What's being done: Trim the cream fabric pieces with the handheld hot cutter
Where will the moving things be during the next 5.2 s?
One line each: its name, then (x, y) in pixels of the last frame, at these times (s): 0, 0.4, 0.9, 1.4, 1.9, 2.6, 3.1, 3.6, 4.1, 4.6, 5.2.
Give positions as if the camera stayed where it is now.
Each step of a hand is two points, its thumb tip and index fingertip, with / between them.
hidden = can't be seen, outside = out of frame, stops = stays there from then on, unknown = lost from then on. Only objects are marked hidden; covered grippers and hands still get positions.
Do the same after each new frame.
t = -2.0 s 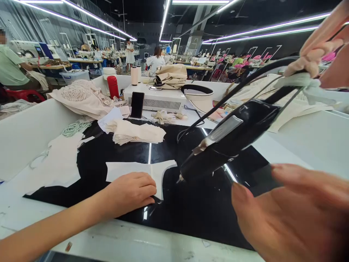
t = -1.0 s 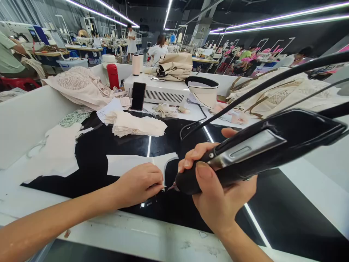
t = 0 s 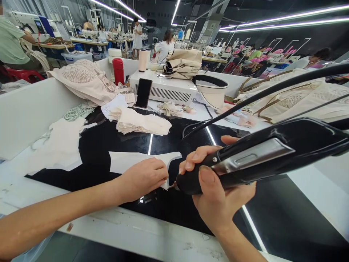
black handheld hot cutter: (257, 158) (258, 158) (259, 157) (259, 157) (258, 157) (245, 152) (240, 151) (239, 152) (231, 153) (267, 145) (242, 147)
cream fabric piece: (146, 163) (145, 163) (144, 163) (142, 164) (141, 164) (140, 164) (139, 164) (139, 164) (140, 164) (138, 185) (136, 185)
left hand: (165, 179)/(163, 182) (157, 177)/(163, 184) (158, 183)/(165, 185) (156, 182)/(163, 187) (155, 183)/(164, 185) (153, 180)/(163, 184) (152, 180)/(163, 184) (154, 180)/(163, 183) (153, 178)/(166, 178) (156, 200)/(162, 201) (171, 186)/(178, 185)
right hand: (198, 162)/(224, 139) (198, 162)/(223, 141) (197, 162)/(222, 141) (198, 162)/(221, 141) (197, 161)/(220, 140) (198, 156)/(216, 142) (192, 154)/(217, 140) (189, 156)/(216, 140) (186, 158)/(208, 151) (232, 145)/(250, 138) (211, 150)/(231, 145)

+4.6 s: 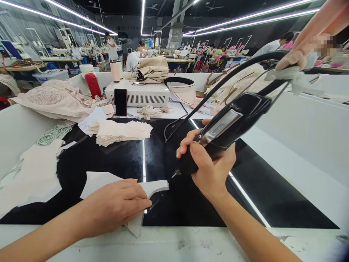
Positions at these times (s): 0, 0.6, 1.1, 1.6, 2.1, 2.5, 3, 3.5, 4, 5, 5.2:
black handheld hot cutter: (225, 131) (213, 136) (212, 136) (215, 134) (215, 137) (212, 140) (215, 141) (216, 136) (195, 134) (204, 140) (200, 140)
left hand: (144, 207)/(151, 206) (159, 188)/(165, 185) (155, 186)/(160, 182) (153, 186)/(160, 182) (154, 186)/(161, 182) (155, 187)/(161, 182) (151, 187)/(156, 187) (145, 186)/(154, 187) stops
right hand: (189, 139)/(203, 129) (176, 146)/(192, 139) (176, 147)/(191, 139) (177, 145)/(193, 136) (179, 148)/(193, 139) (176, 150)/(190, 139) (178, 155)/(193, 146) (179, 148)/(192, 135) (164, 144)/(177, 133) (170, 152)/(182, 134) (169, 152)/(182, 134)

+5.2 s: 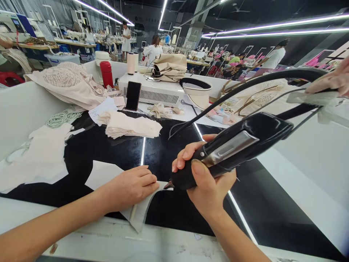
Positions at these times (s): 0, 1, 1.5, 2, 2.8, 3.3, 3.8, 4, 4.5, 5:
black handheld hot cutter: (232, 150) (249, 159) (255, 169) (257, 173) (248, 153) (224, 150) (213, 142) (206, 139) (198, 134) (194, 133)
cream fabric piece: (129, 188) (129, 187) (130, 183) (130, 182) (133, 182) (132, 181) (132, 179) stops
left hand: (153, 185)/(159, 186) (138, 190)/(147, 195) (136, 189)/(151, 189) (137, 191)/(145, 193) (158, 221)/(160, 193) stops
right hand: (193, 156)/(207, 139) (199, 165)/(217, 146) (201, 174)/(220, 153) (200, 176)/(219, 157) (197, 159)/(215, 142) (181, 154)/(199, 141) (173, 147)/(191, 140) (169, 146)/(187, 139) (163, 141)/(180, 135) (162, 140)/(179, 130)

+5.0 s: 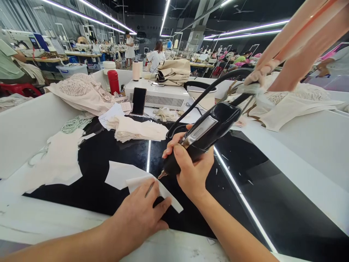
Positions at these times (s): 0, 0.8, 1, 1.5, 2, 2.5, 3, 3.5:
black handheld hot cutter: (202, 136) (279, 174) (271, 175) (269, 174) (270, 174) (269, 174) (258, 159) (246, 159)
cream fabric piece: (142, 181) (138, 184) (139, 185) (141, 186) (141, 189) stops
left hand: (168, 225)/(169, 196) (149, 187)/(152, 182) (149, 188)/(151, 182) (147, 190)/(144, 184) (170, 210)/(173, 212) (161, 204)/(168, 201) (160, 204)/(170, 203) (160, 202)/(171, 203)
right hand: (170, 143)/(187, 134) (222, 183)/(233, 157) (218, 183)/(229, 156) (214, 186)/(224, 158) (215, 185)/(225, 158) (215, 184)/(225, 159) (212, 168)/(221, 148) (203, 168)/(214, 149)

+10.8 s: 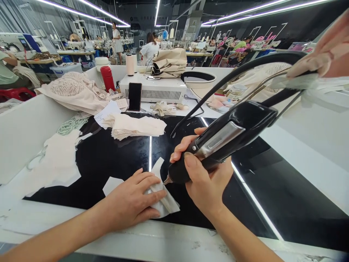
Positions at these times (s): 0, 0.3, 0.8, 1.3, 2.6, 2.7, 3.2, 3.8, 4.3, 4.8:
black handheld hot cutter: hidden hidden hidden hidden (193, 118) (197, 117) (243, 113) (261, 119) stops
cream fabric piece: (146, 194) (144, 198) (142, 196) (142, 198) (144, 199) (144, 198) (147, 188) (147, 188) (142, 177) (138, 166)
left hand: (160, 214)/(166, 195) (158, 198)/(161, 184) (154, 185)/(160, 181) (152, 189)/(159, 185) (154, 192)/(160, 184) (154, 192)/(161, 184) (157, 174)/(161, 172) (153, 171)/(155, 174) (133, 153)/(133, 150) (131, 137)/(138, 145)
right hand: (182, 150)/(197, 134) (184, 153)/(197, 135) (184, 154)/(197, 136) (186, 152)/(198, 134) (174, 135)/(185, 124) (175, 135)/(185, 124) (194, 136)/(211, 119) (165, 151)/(160, 147) (135, 149)/(133, 158) (127, 136)/(129, 145)

